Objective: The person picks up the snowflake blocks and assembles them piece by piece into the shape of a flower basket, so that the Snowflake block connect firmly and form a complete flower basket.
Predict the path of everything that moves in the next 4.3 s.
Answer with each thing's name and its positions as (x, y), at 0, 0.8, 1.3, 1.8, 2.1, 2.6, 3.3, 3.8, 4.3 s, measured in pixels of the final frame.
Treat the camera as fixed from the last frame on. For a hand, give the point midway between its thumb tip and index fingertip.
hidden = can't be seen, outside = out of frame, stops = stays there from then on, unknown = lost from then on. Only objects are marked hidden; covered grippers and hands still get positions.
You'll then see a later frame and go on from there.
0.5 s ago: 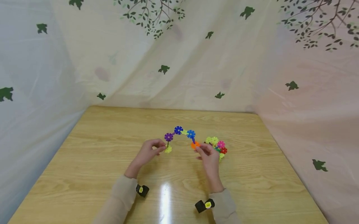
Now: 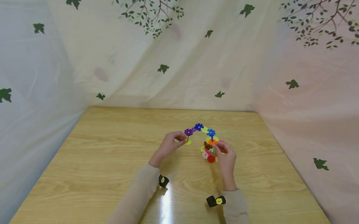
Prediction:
arched snowflake-block basket handle: (200, 128) (218, 130) (220, 131) (217, 131) (217, 131) (216, 131) (204, 131) (202, 130) (201, 132)
multicolored snowflake-block basket body: (211, 150) (211, 150) (212, 149) (211, 148) (211, 148) (210, 149) (201, 150) (199, 151) (198, 151)
left hand: (187, 141) (204, 139) (204, 140) (202, 139) (202, 138) (200, 139) (189, 140) (187, 140) (186, 142)
right hand: (215, 143) (229, 146) (229, 147) (227, 146) (227, 147) (226, 147) (217, 147) stops

